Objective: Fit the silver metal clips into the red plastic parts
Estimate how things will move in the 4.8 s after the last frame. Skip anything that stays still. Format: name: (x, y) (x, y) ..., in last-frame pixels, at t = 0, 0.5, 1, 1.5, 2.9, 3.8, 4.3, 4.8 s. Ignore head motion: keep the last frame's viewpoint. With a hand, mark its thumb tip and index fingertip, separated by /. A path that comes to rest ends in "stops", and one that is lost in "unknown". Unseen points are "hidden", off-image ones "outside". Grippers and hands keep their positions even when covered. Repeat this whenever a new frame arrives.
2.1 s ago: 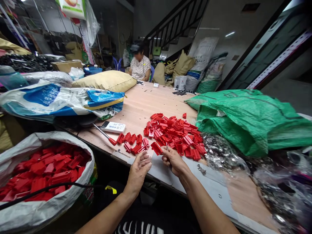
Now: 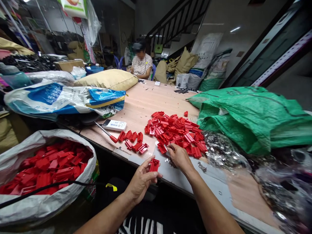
red plastic part: (154, 166) (154, 167) (157, 173) (158, 176) (162, 179) (163, 185) (164, 184) (167, 190)
small yellow-handled screwdriver: (167, 150) (205, 163) hidden hidden hidden hidden (185, 181) (180, 185)
silver metal clip: hidden hidden hidden hidden (197, 183) (168, 181) (170, 182) hidden
left hand: (158, 172)/(155, 156) (158, 174)/(155, 160) (162, 176)/(160, 167) (163, 178)/(159, 169) (165, 184)/(159, 173) (166, 189)/(168, 182) (167, 189)/(167, 180) (173, 198)/(172, 186)
right hand: (168, 147)/(166, 148) (198, 163)/(195, 162) (203, 172)/(201, 169) (205, 178)/(203, 179) (202, 186)/(201, 187) (172, 185)/(170, 188) (176, 182)/(174, 182) (171, 186)/(175, 186)

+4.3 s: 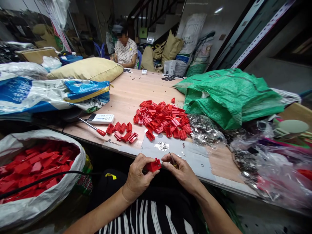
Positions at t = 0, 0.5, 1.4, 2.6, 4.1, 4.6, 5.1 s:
red plastic part: (154, 166) (156, 170) (147, 158) (146, 156) (148, 157) (146, 152) (147, 152)
small yellow-handled screwdriver: (172, 160) (168, 164) (164, 149) (160, 152) (162, 155) (159, 156) (155, 157)
left hand: (157, 169)/(156, 162) (162, 176)/(161, 166) (151, 161)/(147, 154) (149, 159)/(148, 146) (151, 160)/(149, 148) (150, 156)/(150, 146) (151, 157)/(153, 147)
right hand: (164, 162)/(163, 162) (159, 166)/(164, 165) (159, 151)/(159, 149) (152, 156)/(155, 154) (154, 155)/(157, 157) (159, 157)/(155, 153) (158, 158)/(153, 157)

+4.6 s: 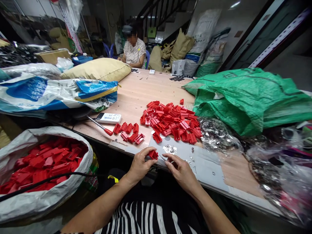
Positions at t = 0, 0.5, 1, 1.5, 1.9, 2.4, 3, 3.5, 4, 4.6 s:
small yellow-handled screwdriver: (166, 161) (162, 161) (161, 161) (163, 158) (160, 153) (162, 162) (161, 161) (160, 161) (170, 159) hidden
left hand: (157, 160)/(157, 149) (157, 160)/(160, 150) (157, 161)/(159, 153) (156, 162)/(157, 150) (155, 160)/(156, 150) (158, 161)/(160, 152) (158, 161)/(160, 152) (158, 161)/(159, 153) (159, 156)/(156, 146) (152, 150)/(154, 152)
right hand: (166, 161)/(162, 156) (164, 162)/(160, 160) (164, 163)/(159, 160) (159, 159)/(157, 158) (155, 154)/(158, 152) (166, 163)/(161, 161) (165, 163)/(160, 162) (162, 162)/(159, 162) (169, 161)/(163, 153) (161, 160)/(155, 152)

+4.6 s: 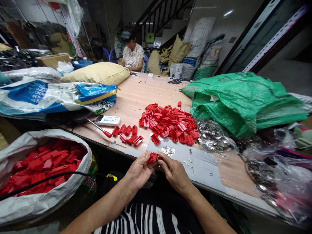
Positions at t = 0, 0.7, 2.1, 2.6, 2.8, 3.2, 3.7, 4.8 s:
red plastic part: (153, 158) (142, 147) stops
red plastic part: (156, 139) (156, 139) (158, 161) (158, 165) (157, 165) (160, 168) (163, 176) (155, 161)
small yellow-handled screwdriver: hidden hidden (187, 163) (178, 162) (173, 162) (175, 165) (174, 171) hidden
silver metal clip: hidden hidden (177, 160) (163, 161) (163, 162) hidden hidden hidden
left hand: (150, 152)/(152, 153) (145, 149)/(143, 142) (162, 166)/(160, 155) (162, 170)/(162, 159) (162, 170)/(160, 158) (163, 173)/(164, 161) (166, 180)/(169, 170) (159, 164)/(156, 158)
right hand: (159, 161)/(153, 153) (163, 145)/(158, 141) (182, 161)/(182, 162) (166, 163)/(164, 166) (167, 163)/(163, 166) (165, 165)/(169, 166) (169, 174)/(170, 173) (174, 151)/(174, 151)

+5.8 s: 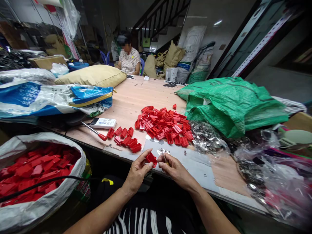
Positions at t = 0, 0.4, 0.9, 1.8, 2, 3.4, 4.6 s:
small yellow-handled screwdriver: (165, 159) (165, 161) (165, 161) (158, 169) (158, 169) hidden hidden
left hand: (153, 163)/(152, 149) (155, 165)/(156, 152) (155, 165)/(154, 151) (153, 167)/(157, 157) (153, 167)/(157, 157) (128, 137)/(129, 128) (157, 172)/(160, 156)
right hand: (157, 162)/(159, 163) (157, 162)/(162, 163) (161, 160)/(160, 163) (162, 169)/(157, 169) (162, 170)/(157, 169) (166, 164)/(163, 163) (159, 166)/(156, 166)

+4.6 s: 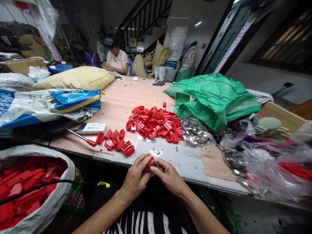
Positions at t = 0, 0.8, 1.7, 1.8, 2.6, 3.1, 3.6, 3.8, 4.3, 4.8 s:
red plastic part: (150, 164) (151, 167) (150, 172) (150, 170) (150, 172) (152, 174) (150, 171) (147, 167) (146, 164) (147, 164)
small yellow-handled screwdriver: hidden hidden hidden hidden (170, 166) (165, 167) (164, 167) (159, 164) (154, 168) hidden
silver metal clip: hidden (172, 160) (155, 167) (156, 167) hidden hidden hidden hidden hidden hidden
left hand: (151, 171)/(152, 155) (154, 172)/(149, 164) (149, 172)/(154, 166) (149, 172)/(153, 166) (151, 173)/(153, 168) (152, 175)/(155, 169) (154, 175)/(152, 166) (149, 170)/(151, 164) (146, 169)/(154, 156) (146, 168)/(153, 157)
right hand: (151, 166)/(148, 166) (177, 161)/(176, 163) (161, 169)/(158, 171) (161, 169)/(158, 171) (162, 167)/(161, 169) (157, 169)/(160, 169) (156, 169)/(159, 171) (158, 166)/(154, 167) (156, 170)/(152, 168) (153, 170)/(148, 168)

